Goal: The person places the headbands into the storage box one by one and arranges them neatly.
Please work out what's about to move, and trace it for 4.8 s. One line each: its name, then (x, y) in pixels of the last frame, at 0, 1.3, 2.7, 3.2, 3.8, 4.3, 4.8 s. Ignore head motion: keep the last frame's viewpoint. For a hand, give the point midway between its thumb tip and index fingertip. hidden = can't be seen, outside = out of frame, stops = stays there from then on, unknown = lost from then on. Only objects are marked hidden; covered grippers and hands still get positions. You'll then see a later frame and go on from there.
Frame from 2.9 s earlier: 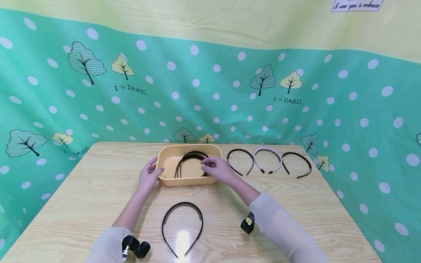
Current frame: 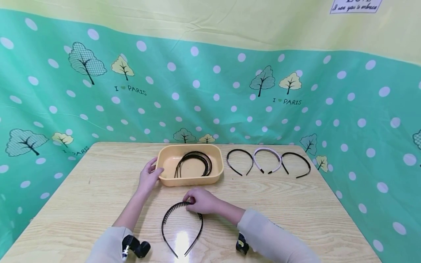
black toothed headband: (182, 225) (184, 219) (192, 196) (196, 189) (199, 182) (202, 177) (203, 173)
right hand: (182, 207) (185, 199) (196, 178) (200, 171) (205, 166) (209, 161) (210, 158)

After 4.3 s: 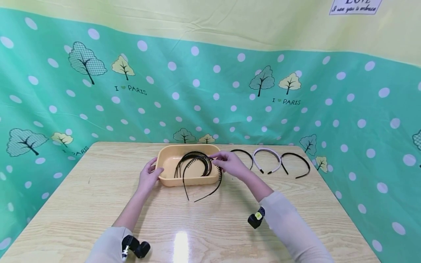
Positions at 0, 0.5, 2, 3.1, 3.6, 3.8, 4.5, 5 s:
black toothed headband: (202, 177) (203, 173) (205, 167) (203, 159) (201, 158) (199, 159) (197, 161) (195, 162)
right hand: (209, 161) (210, 158) (214, 154) (214, 149) (212, 148) (210, 149) (204, 150) (200, 153)

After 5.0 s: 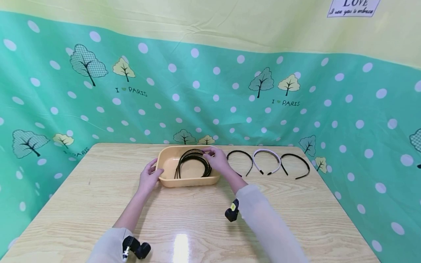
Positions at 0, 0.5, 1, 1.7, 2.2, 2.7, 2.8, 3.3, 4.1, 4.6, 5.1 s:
right hand: (200, 153) (199, 154) (200, 155) (200, 155) (200, 156) (200, 156) (200, 156) (203, 153) (214, 149) (227, 148) (242, 149)

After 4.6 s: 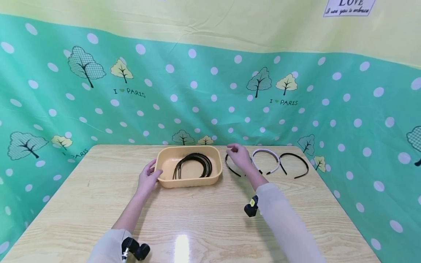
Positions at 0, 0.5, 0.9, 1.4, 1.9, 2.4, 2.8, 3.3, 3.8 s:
right hand: (225, 148) (240, 149) (252, 152) (261, 154) (269, 157) (281, 163) (290, 170) (297, 177) (297, 180)

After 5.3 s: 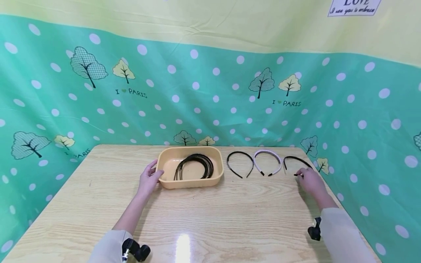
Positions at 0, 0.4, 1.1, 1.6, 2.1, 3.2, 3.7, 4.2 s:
plain black headband: (298, 165) (298, 162) (289, 157) (281, 154) (273, 153) (262, 151) (259, 150) (254, 149)
right hand: (298, 177) (298, 173) (289, 167) (282, 165) (275, 165) (264, 163) (260, 162) (254, 161)

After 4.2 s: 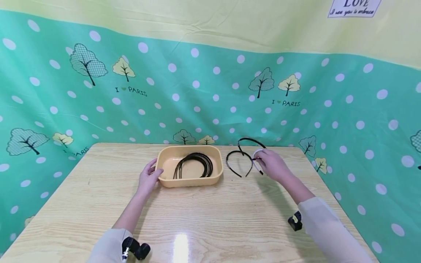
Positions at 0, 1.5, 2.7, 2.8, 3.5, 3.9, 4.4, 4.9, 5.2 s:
plain black headband: (253, 148) (237, 149) (219, 151) (218, 151) (209, 154) (205, 156) (201, 160) (198, 162) (197, 163)
right hand: (254, 160) (237, 160) (220, 163) (219, 163) (210, 167) (206, 168) (202, 172) (198, 173) (196, 174)

